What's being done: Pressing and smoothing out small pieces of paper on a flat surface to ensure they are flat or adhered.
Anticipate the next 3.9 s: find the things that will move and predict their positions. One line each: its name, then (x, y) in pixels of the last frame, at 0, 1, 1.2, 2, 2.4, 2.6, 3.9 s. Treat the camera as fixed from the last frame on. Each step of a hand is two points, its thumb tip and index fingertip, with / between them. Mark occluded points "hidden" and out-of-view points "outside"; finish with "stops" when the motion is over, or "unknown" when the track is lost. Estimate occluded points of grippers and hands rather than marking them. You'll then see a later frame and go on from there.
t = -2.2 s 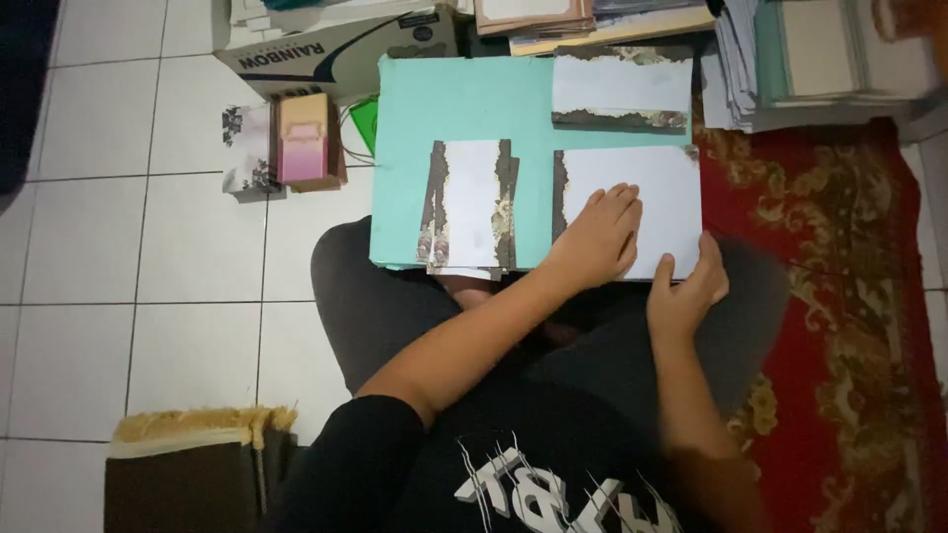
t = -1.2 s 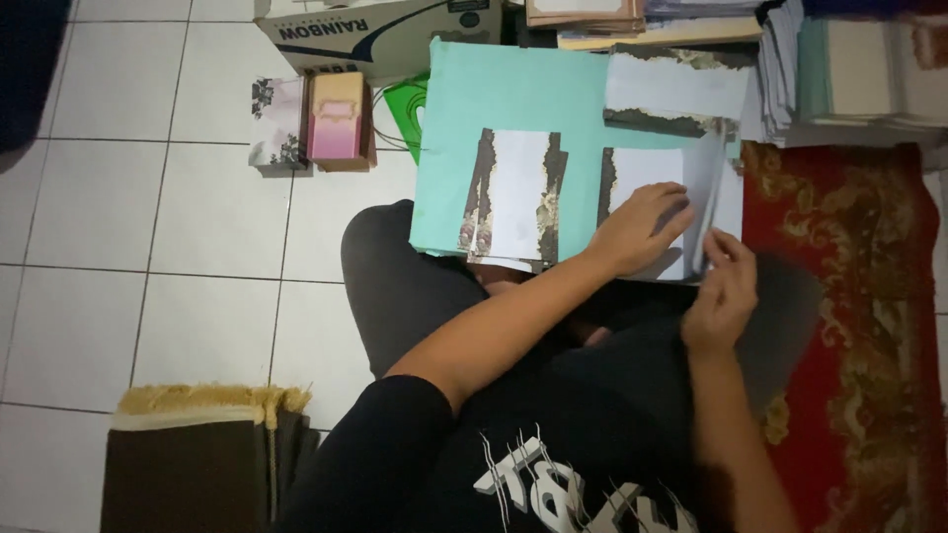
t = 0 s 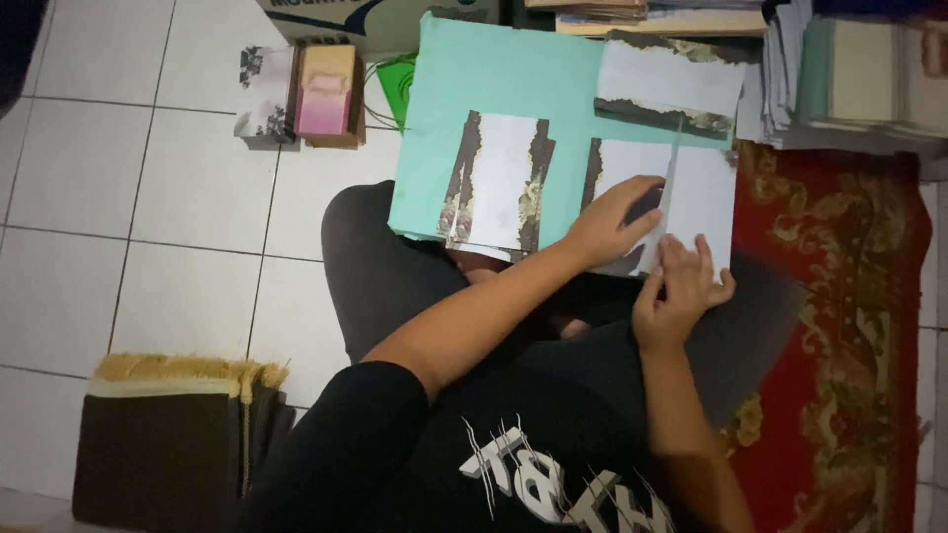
left hand: (655, 213)/(663, 182) (667, 191)/(678, 151) (662, 193)/(672, 150) (658, 192)/(662, 146) (662, 186)/(660, 139) (667, 191)/(668, 144) (673, 180)/(680, 131)
right hand: (659, 261)/(656, 234) (662, 257)/(672, 216) (662, 251)/(669, 204) (673, 205)/(665, 159) (666, 252)/(665, 200) (676, 224)/(682, 178) (667, 256)/(677, 212)

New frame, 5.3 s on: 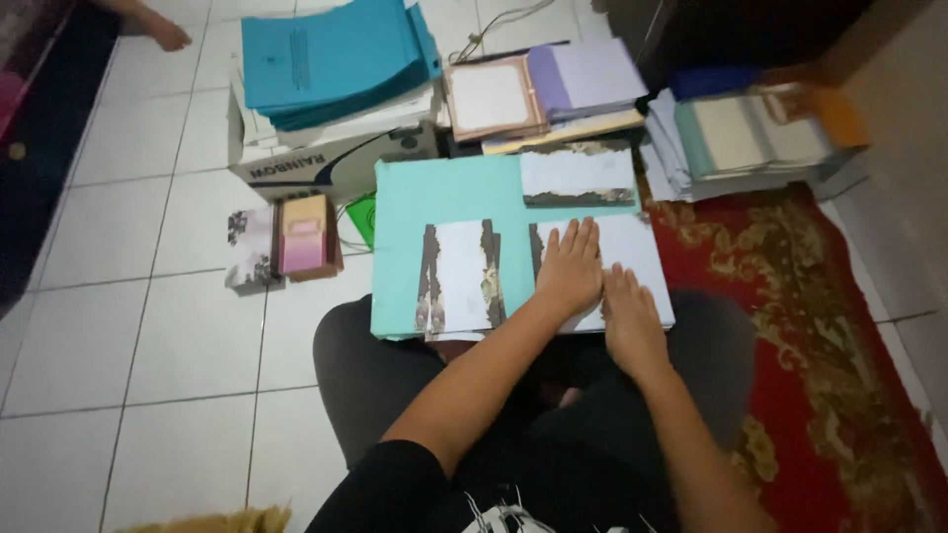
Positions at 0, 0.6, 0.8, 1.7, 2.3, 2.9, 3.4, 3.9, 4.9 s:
right hand: (615, 310)/(608, 272) (612, 276)/(608, 244) (614, 307)/(612, 271) (611, 299)/(610, 264) (617, 302)/(598, 264) (621, 309)/(619, 270) (615, 284)/(615, 247) (609, 260)/(609, 225) (616, 297)/(615, 263)

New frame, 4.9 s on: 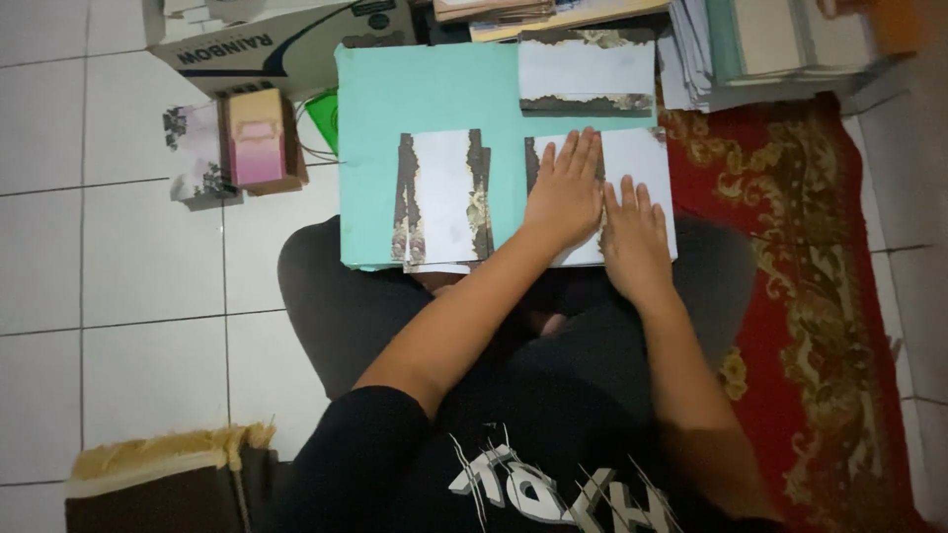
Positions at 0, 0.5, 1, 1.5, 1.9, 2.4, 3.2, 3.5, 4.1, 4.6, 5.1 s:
white card with dark floral border: (564, 200) (563, 204) (566, 197) (562, 199) (573, 197) (567, 189) (531, 205) (456, 197) stops
white card with dark floral border: (640, 167) (640, 167) (640, 167) (640, 167) (640, 167) (640, 167) (640, 167) (640, 167) (610, 196) (598, 192) (593, 194)
left hand: (597, 184)/(596, 140) (597, 189)/(598, 149) (596, 220)/(600, 177) (594, 190)/(590, 148) (604, 180)/(606, 139) (596, 218)/(597, 175) (548, 255)/(572, 230) (496, 261)/(503, 222) (614, 230)/(605, 178) (615, 200)/(612, 166) (613, 206)/(606, 178)
right hand: (610, 226)/(610, 186) (606, 208)/(605, 170) (609, 183)/(607, 145) (611, 226)/(606, 187) (617, 205)/(616, 164) (602, 169)/(599, 130) (633, 230)/(638, 200) (634, 231)/(640, 202) (645, 235)/(676, 212) (626, 241)/(622, 212) (603, 257)/(617, 227)

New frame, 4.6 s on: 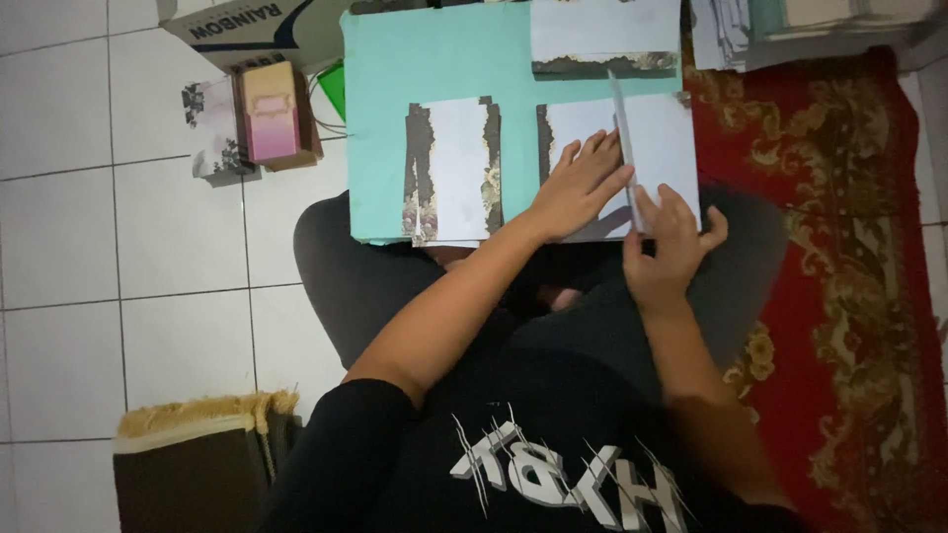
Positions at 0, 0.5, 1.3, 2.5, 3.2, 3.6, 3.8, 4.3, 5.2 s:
white card with dark floral border: (600, 166) (595, 168) (576, 171) (568, 168) stops
left hand: (629, 173)/(628, 137) (626, 180)/(621, 149) (608, 186)/(615, 137) (601, 174)/(605, 127) (611, 165)/(610, 121) (619, 142)/(618, 96) (615, 147)/(616, 101) (609, 159)/(612, 117) (610, 142)/(612, 95)
right hand: (640, 217)/(636, 187) (614, 234)/(630, 202) (635, 189)/(626, 138) (619, 166)/(620, 117) (621, 179)/(621, 136) (625, 211)/(631, 163) (626, 215)/(625, 171) (619, 175)/(620, 129) (628, 203)/(625, 156)

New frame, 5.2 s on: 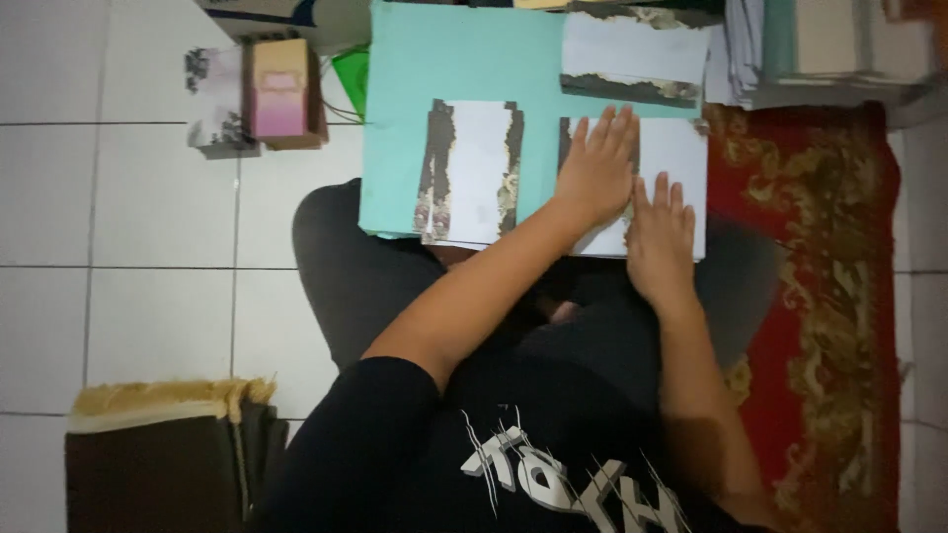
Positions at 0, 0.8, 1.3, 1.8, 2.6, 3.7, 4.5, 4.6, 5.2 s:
left hand: (628, 165)/(634, 120) (628, 155)/(624, 106) (636, 187)/(645, 144) (624, 196)/(629, 152) (622, 193)/(628, 148) (637, 172)/(643, 127) (631, 178)/(633, 137) (630, 198)/(636, 156) (623, 190)/(628, 143)
right hand: (639, 226)/(640, 180) (628, 230)/(635, 185) (649, 194)/(654, 154) (635, 193)/(643, 148) (642, 184)/(645, 141) (643, 229)/(648, 189) (635, 214)/(640, 175) (640, 192)/(647, 150) (640, 214)/(631, 174)

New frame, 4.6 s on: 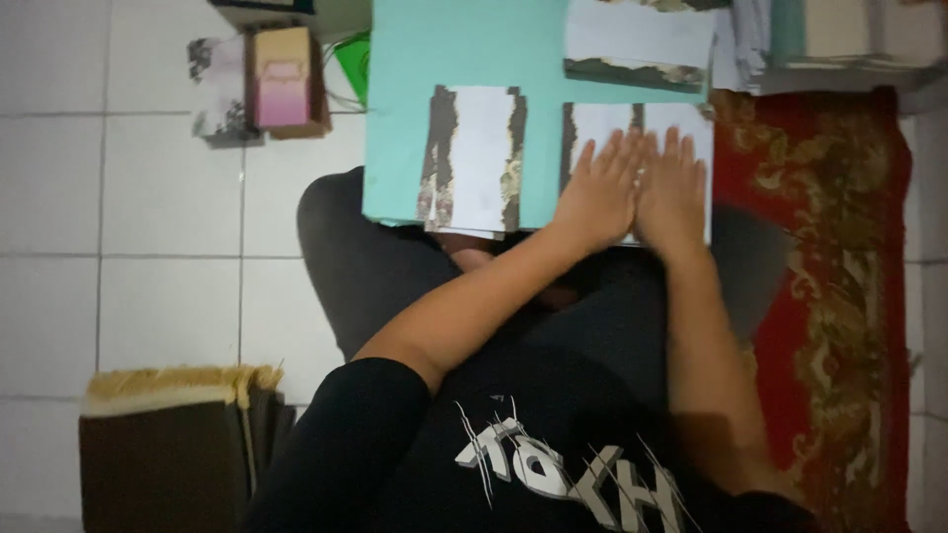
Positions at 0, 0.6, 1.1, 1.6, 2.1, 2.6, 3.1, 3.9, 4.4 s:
white card with dark floral border: (601, 172) (599, 172) (608, 176) (606, 164) (604, 185) (497, 165) (484, 158) stops
white card with dark floral border: (684, 130) (684, 130) (684, 130) (684, 130) (684, 130) (684, 130) (662, 164) (693, 150) (716, 138)
left hand: (634, 186)/(640, 143) (627, 178)/(632, 130) (639, 171)/(644, 120) (634, 209)/(639, 161) (597, 281)/(644, 241) (514, 248)/(542, 201) (642, 195)/(658, 154) (646, 170)/(646, 162) (650, 169)/(643, 144)
right hand: (645, 180)/(652, 138) (645, 203)/(636, 162) (651, 203)/(651, 155) (646, 147)/(646, 97) (665, 139)/(657, 116) (692, 150)/(684, 135) (681, 203)/(713, 192) (646, 210)/(658, 177) (664, 270)/(687, 177)

